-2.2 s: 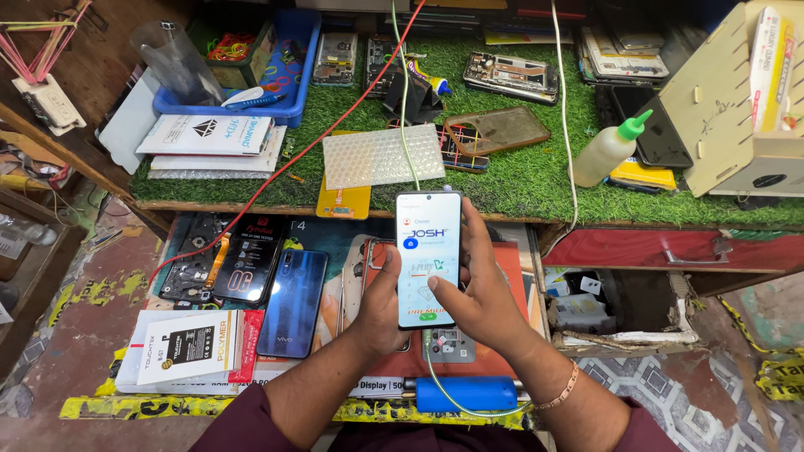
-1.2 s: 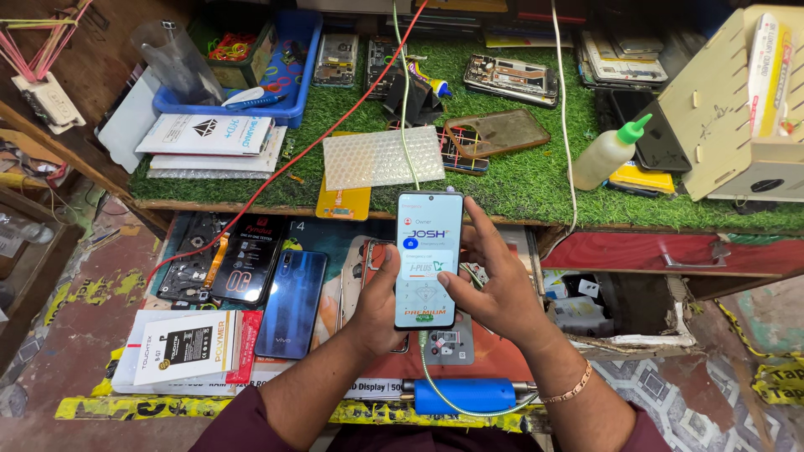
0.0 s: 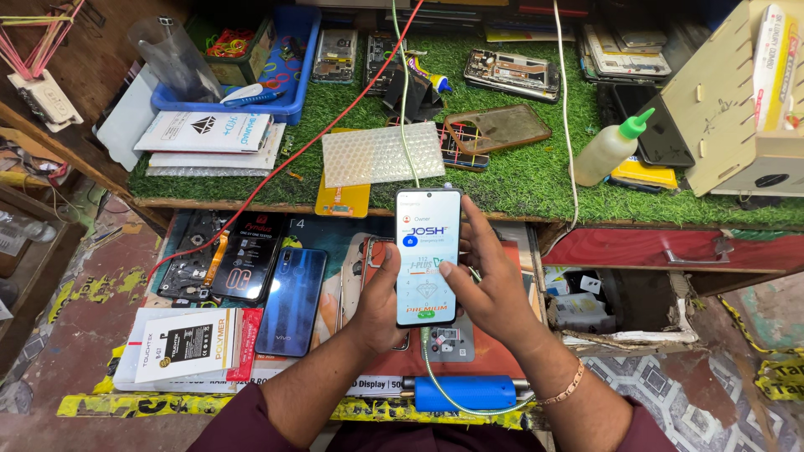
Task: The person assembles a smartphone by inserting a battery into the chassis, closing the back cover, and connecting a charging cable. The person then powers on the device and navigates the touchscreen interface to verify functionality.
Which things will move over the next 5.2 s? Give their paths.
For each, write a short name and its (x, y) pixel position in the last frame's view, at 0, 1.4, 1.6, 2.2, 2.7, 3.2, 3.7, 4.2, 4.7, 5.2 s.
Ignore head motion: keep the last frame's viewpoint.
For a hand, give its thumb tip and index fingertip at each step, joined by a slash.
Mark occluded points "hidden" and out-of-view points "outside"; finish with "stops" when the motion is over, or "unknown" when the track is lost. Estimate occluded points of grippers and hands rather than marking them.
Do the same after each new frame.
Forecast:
smartphone with printed screen film: (427, 257) (419, 252) (420, 254) (419, 254) (426, 256) (433, 261) (433, 261) (433, 262) (434, 260) (412, 247)
left hand: (386, 244)/(448, 244) (375, 239)/(443, 235) (374, 239)/(443, 237) (375, 238)/(440, 234) (384, 239)/(446, 239) (394, 244)/(453, 251) (395, 242)/(452, 254) (396, 243)/(455, 257) (395, 242)/(454, 257) (368, 233)/(436, 235)
right hand: (445, 267)/(467, 198) (424, 313)/(455, 208) (428, 306)/(464, 202) (423, 312)/(460, 204) (432, 289)/(471, 194) (445, 271)/(468, 223) (452, 267)/(465, 229) (454, 263)/(468, 205) (458, 259)/(460, 224) (430, 305)/(423, 294)

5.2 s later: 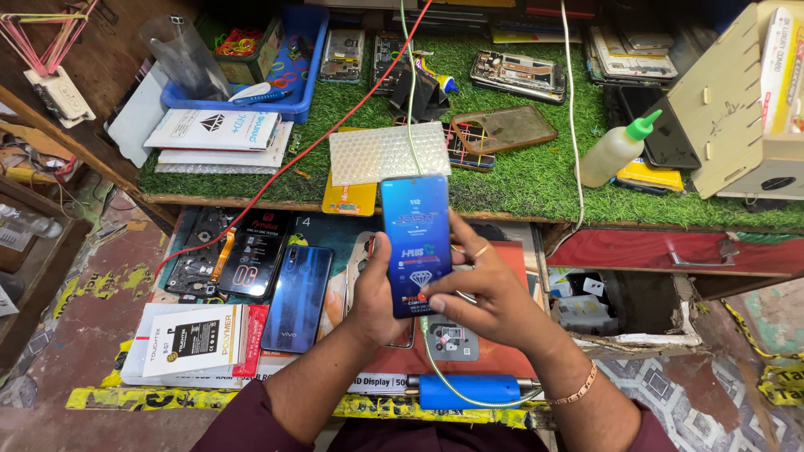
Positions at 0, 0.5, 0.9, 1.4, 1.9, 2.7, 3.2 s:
smartphone with printed screen film: (418, 246) (416, 245) (419, 246) (432, 252) stops
left hand: (375, 232)/(443, 235) (371, 231)/(439, 231) (376, 233)/(441, 229) (391, 238)/(455, 242) (387, 236)/(451, 240) (392, 243)/(452, 247) (391, 243)/(452, 247)
right hand: (436, 304)/(429, 293) (442, 293)/(435, 291) (445, 276)/(458, 219) (459, 260)/(469, 206) (451, 263)/(465, 207) (441, 268)/(468, 215) (449, 263)/(468, 215)

